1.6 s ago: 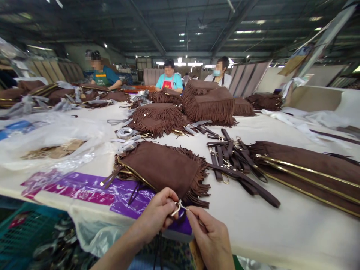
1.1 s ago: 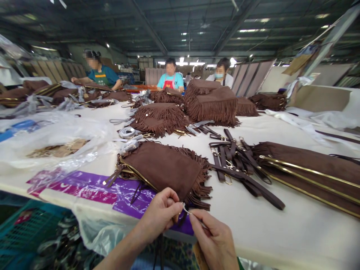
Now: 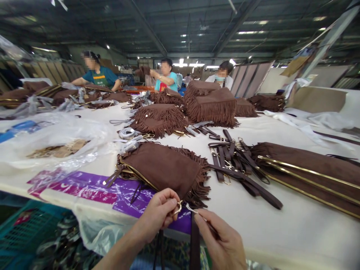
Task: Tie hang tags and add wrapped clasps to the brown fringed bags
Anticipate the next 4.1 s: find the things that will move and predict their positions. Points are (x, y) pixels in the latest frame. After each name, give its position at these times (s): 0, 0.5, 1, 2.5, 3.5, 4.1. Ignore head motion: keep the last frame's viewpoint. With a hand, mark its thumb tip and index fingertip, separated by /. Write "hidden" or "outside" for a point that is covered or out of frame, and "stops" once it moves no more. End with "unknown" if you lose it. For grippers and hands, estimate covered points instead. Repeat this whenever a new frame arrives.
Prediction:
brown paper hang tag: hidden hidden hidden (201, 235) (205, 224) (195, 192)
brown wrist strap with gold clasp: (195, 244) (194, 245) (194, 243) (192, 234) (193, 232) (196, 224)
left hand: (181, 200)/(178, 204) (179, 199)/(177, 203) (179, 197)/(177, 203) (187, 198)/(186, 197) (186, 188)/(184, 190) (186, 186)/(183, 191)
right hand: (196, 219)/(191, 215) (185, 211)/(181, 207) (188, 208)/(184, 208) (188, 192)/(185, 198) (203, 193)/(198, 189) (197, 192)/(191, 195)

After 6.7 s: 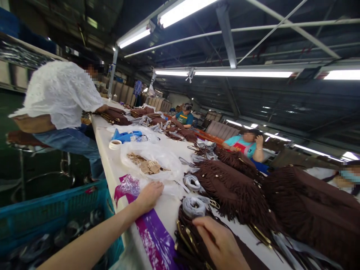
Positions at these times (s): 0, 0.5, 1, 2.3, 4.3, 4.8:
left hand: (160, 192)/(165, 190) (161, 193)/(168, 185) (162, 191)/(168, 184) (163, 187)/(168, 182) outside outside
right hand: (196, 216)/(189, 213) (180, 172)/(169, 179) (178, 172)/(169, 177) (171, 193)/(169, 194) unknown

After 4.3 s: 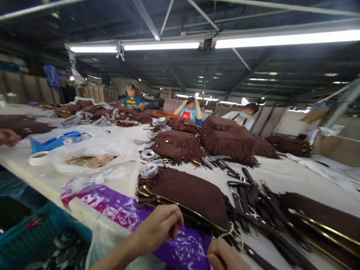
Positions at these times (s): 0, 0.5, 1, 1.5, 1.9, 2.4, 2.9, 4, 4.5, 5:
brown fringed bag: (188, 197) (188, 197) (188, 197) (187, 194) (182, 189) (180, 187) (180, 189) (188, 188) stops
coiled wrapped strap with gold clasps: (148, 171) (148, 171) (148, 171) (148, 171) (148, 171) (148, 171) (148, 171) (148, 171) (153, 168) (169, 158)
left hand: (182, 217)/(180, 232) (203, 267)/(205, 269) (178, 189)/(176, 194) (182, 184)/(181, 188) (194, 199)/(195, 200) (211, 206)/(218, 200) (208, 204)/(213, 200) (204, 213)/(207, 208) (164, 161)/(162, 159) (188, 154)/(189, 156)

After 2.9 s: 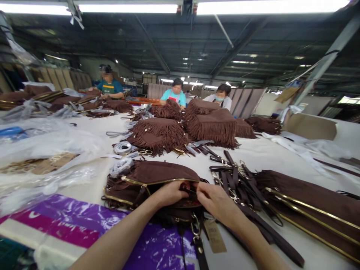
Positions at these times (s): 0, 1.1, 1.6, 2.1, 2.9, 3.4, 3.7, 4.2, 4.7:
brown fringed bag: (161, 180) (162, 182) (164, 181) (167, 181) (163, 183) (160, 183) (157, 187) (152, 184) (154, 180)
coiled wrapped strap with gold clasps: (121, 167) (121, 167) (126, 163) (134, 153) (153, 177) stops
left hand: (187, 196)/(192, 190) (182, 209)/(185, 202) (140, 154)/(138, 152) (161, 144)/(162, 147) (182, 178)/(186, 179) (188, 178)/(189, 185) (187, 176)/(187, 183) (187, 183)/(190, 192) (185, 183)/(186, 191)

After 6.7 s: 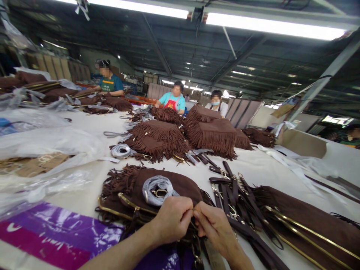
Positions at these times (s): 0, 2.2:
left hand: (190, 212)/(188, 220) (141, 226)/(147, 216)
right hand: (194, 210)/(200, 228) (166, 206)/(155, 199)

